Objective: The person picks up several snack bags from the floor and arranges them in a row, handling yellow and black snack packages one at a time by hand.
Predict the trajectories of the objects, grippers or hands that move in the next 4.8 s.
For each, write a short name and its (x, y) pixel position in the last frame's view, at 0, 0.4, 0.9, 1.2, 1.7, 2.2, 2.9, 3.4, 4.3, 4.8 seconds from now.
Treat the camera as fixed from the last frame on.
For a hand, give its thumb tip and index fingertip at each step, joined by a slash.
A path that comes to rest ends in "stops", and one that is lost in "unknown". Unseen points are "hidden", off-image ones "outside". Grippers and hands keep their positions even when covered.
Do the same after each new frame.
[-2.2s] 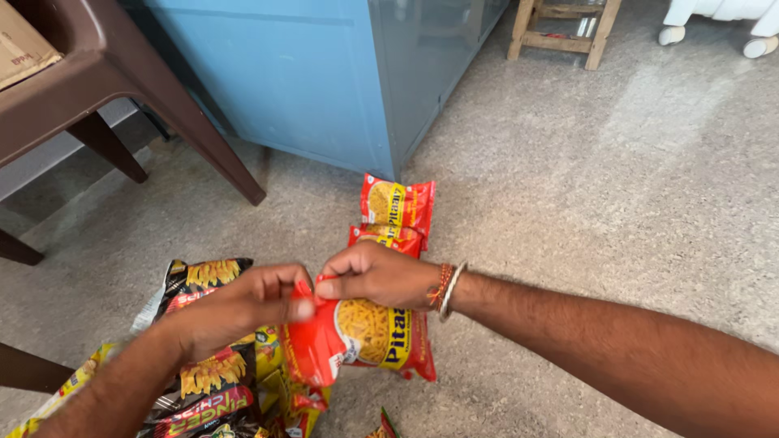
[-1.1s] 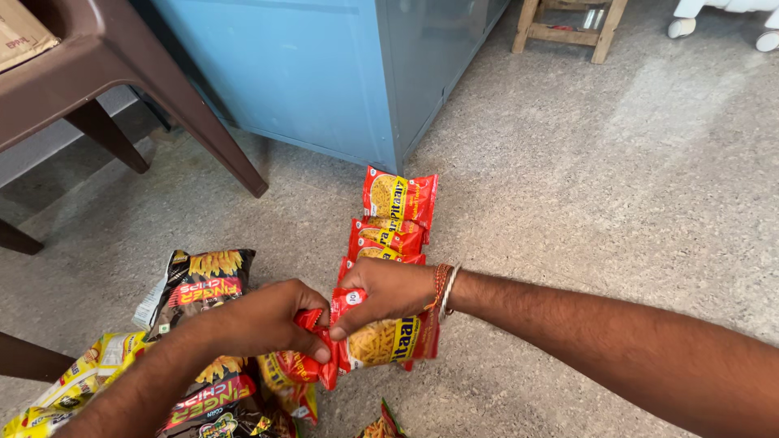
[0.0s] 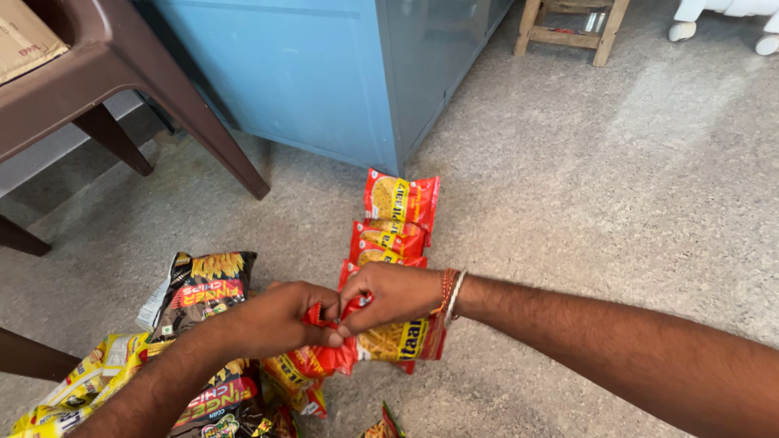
red Pitaara snack packet: (396, 333) (387, 335) (387, 331) (391, 332) (391, 334) (399, 333) (397, 306) (356, 285) (387, 206) (382, 215)
red Pitaara snack packet: (298, 365) (289, 360) (290, 349) (283, 365) (285, 359) (282, 357) (285, 361) (289, 345) (315, 338) (316, 337)
left hand: (335, 346)/(320, 333) (334, 329)/(315, 327) (329, 314)/(312, 318) (330, 354)/(329, 339) (329, 340)/(323, 330) (324, 335)/(308, 330) (338, 312)/(341, 304) (316, 283)/(323, 298) (346, 281)/(346, 293) (345, 281)/(348, 294)
right hand: (347, 336)/(343, 329) (342, 325)/(341, 321) (341, 303)/(339, 306) (340, 325)/(350, 323) (345, 339)/(353, 332) (351, 326)/(358, 321) (356, 291)/(357, 288) (378, 324)/(368, 295) (422, 201)/(414, 189) (397, 229)/(376, 210)

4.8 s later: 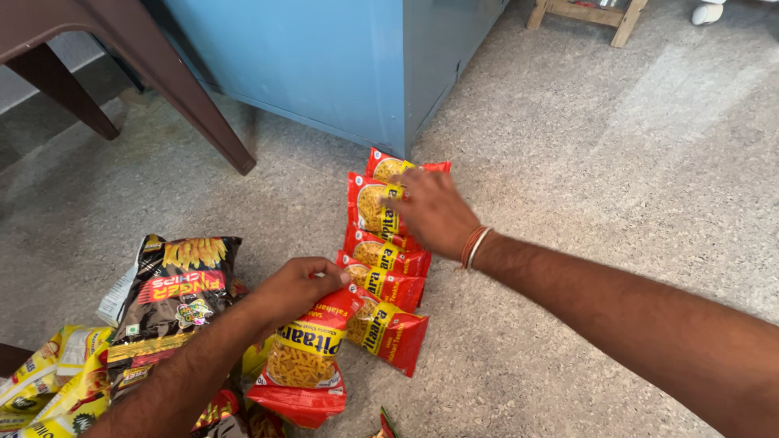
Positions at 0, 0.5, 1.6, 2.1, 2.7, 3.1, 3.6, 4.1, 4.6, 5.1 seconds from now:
red Pitaara snack packet: (310, 341) (306, 340) (337, 257) (364, 312) (398, 350) (396, 343) (408, 351) (401, 348) (404, 326) (397, 344)
red Pitaara snack packet: (302, 409) (299, 405) (337, 336) (272, 354) (279, 362) (270, 362) (279, 365) (282, 355) (268, 353) (271, 362)
left hand: (345, 278)/(347, 292) (338, 268)/(342, 287) (302, 319)/(304, 312) (304, 299)/(311, 305) (325, 303)/(325, 297) (321, 317)/(323, 320) (329, 310)/(307, 318) (326, 300)/(295, 307) (325, 300)/(320, 303) (333, 352)/(329, 320)
right hand: (405, 221)/(383, 198) (356, 256)/(360, 220) (382, 230)/(370, 239) (362, 267)/(366, 230) (327, 331)/(351, 322) (338, 326)/(350, 319) (335, 309)/(337, 318) (337, 294)/(333, 302) (333, 280)/(329, 288) (341, 338)/(358, 320)

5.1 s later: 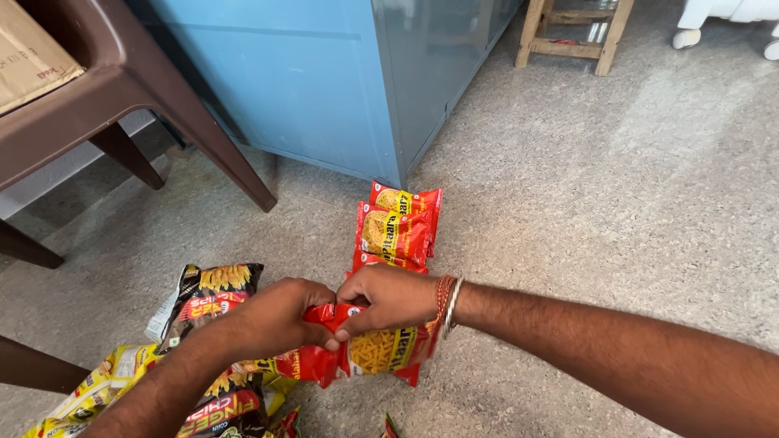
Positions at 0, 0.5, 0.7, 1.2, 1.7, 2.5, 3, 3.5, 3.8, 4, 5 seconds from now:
red Pitaara snack packet: (389, 343) (388, 349) (396, 347) (388, 335) (390, 342) (395, 303) (401, 318) (398, 329) (393, 326) (400, 327) (379, 297)
red Pitaara snack packet: (286, 359) (281, 362) (280, 361) (280, 350) (280, 365) (287, 335) (286, 350) (296, 353) (293, 351) (295, 355) (275, 324)
left hand: (336, 350)/(333, 325) (334, 354)/(329, 339) (333, 351)/(327, 331) (338, 323)/(319, 318) (329, 355)/(329, 342) (339, 303)/(324, 298) (340, 319)/(341, 323) (337, 319)/(329, 324) (335, 312)/(327, 319) (334, 322)/(332, 325) (321, 301)/(320, 298)
right hand: (342, 338)/(357, 325) (340, 350)/(349, 331) (345, 349)/(365, 336) (337, 319)/(347, 319) (341, 341)/(353, 328) (333, 310)/(344, 306) (344, 319)/(352, 314) (347, 318)/(356, 316) (346, 310)/(355, 312) (348, 315)/(359, 316) (340, 302)/(345, 294)

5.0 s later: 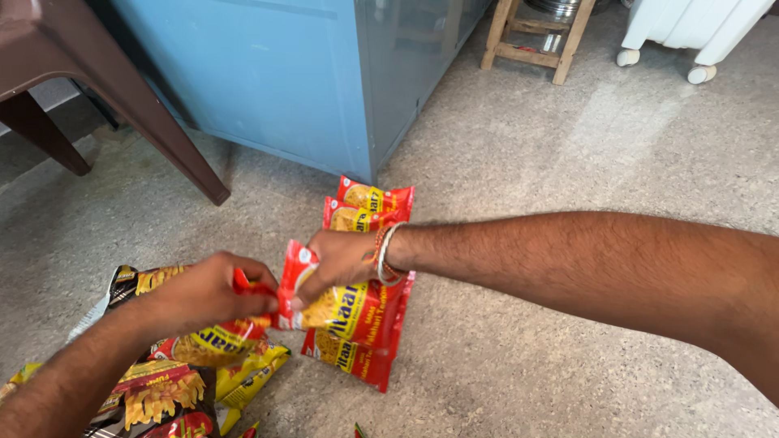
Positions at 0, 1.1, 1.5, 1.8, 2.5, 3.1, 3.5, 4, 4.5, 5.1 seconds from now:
red Pitaara snack packet: (341, 304) (339, 303) (344, 303) (349, 304) (353, 282) (373, 253) (354, 265) (340, 260) (359, 239) (359, 239)
red Pitaara snack packet: (222, 335) (222, 331) (224, 336) (226, 341) (225, 331) (257, 324) (289, 328) (292, 325) (300, 286) (313, 265)
left hand: (276, 308)/(275, 305) (273, 308)/(273, 305) (270, 307)/(275, 305) (272, 307)/(271, 310) (265, 289)/(265, 297) (294, 280)/(300, 275) (332, 292)/(337, 282) (332, 284)/(331, 259) (289, 232)/(304, 240) (319, 280)/(323, 268)
right hand: (297, 309)/(304, 301) (292, 304)/(293, 296) (298, 302)/(290, 297) (306, 305)/(316, 303) (318, 281)/(345, 259) (336, 255)/(348, 228) (308, 257)/(318, 230) (322, 245)/(317, 229) (306, 242)/(322, 247) (316, 245)/(322, 243)

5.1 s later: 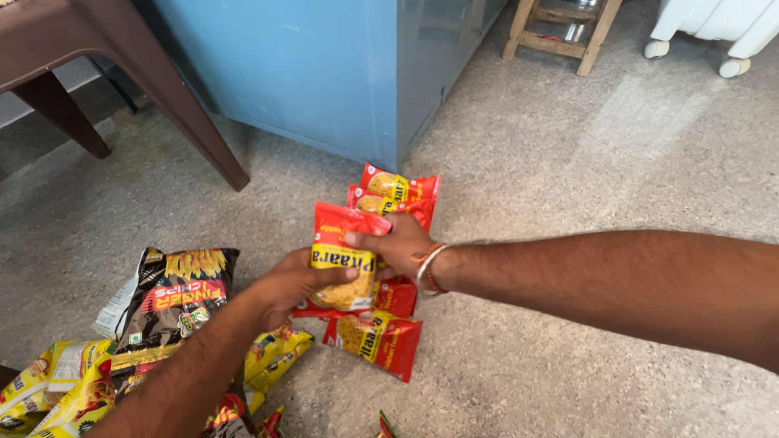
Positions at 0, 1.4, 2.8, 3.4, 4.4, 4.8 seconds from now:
red Pitaara snack packet: (346, 259) (379, 275) (370, 279) (363, 305) stops
strip of black Finger Chips bags: (168, 353) (168, 353) (168, 353) (168, 353) (218, 390) (203, 402)
left hand: (352, 275)/(353, 262) (391, 376)/(400, 342) (365, 332)/(336, 269) (267, 324)/(243, 275) (224, 297)/(231, 291) (190, 326)/(205, 309)
right hand: (350, 239)/(354, 237) (413, 270)/(421, 258) (390, 319)/(348, 279) (330, 320)/(292, 272) (243, 309)/(277, 272) (236, 245)/(245, 278)

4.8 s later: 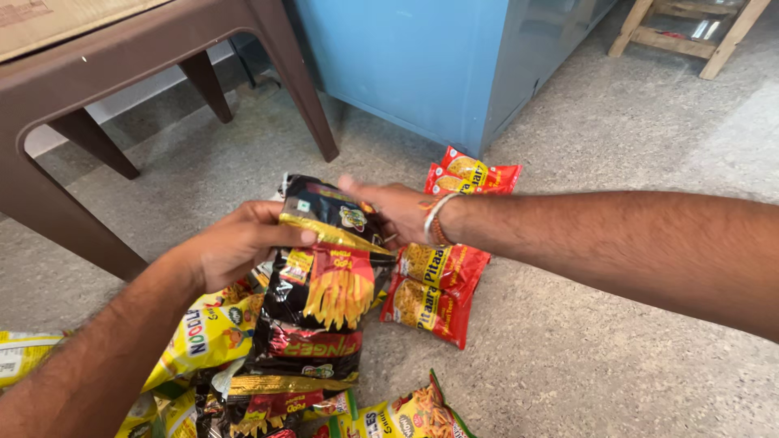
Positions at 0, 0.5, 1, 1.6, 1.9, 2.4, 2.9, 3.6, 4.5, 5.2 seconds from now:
strip of black Finger Chips bags: (319, 292) (294, 299) (305, 266) (314, 263) (289, 255) (315, 235) (317, 232) (352, 301) (388, 295) (377, 281)
left hand: (309, 239)/(318, 231) (244, 176)/(284, 208) (296, 243)/(309, 229) (264, 152)/(311, 190) (294, 181)/(306, 187) (307, 234)/(319, 221) (301, 163)/(314, 164) (372, 268)/(399, 239) (379, 219)/(387, 251) (382, 199)/(384, 232)
right hand: (348, 184)/(345, 218) (312, 259)/(317, 193) (382, 159)/(373, 192) (340, 196)/(364, 147) (328, 212)/(322, 185) (359, 136)/(353, 154) (336, 243)/(320, 203) (342, 226)/(328, 217) (391, 215)/(395, 226) (388, 194)/(389, 203)

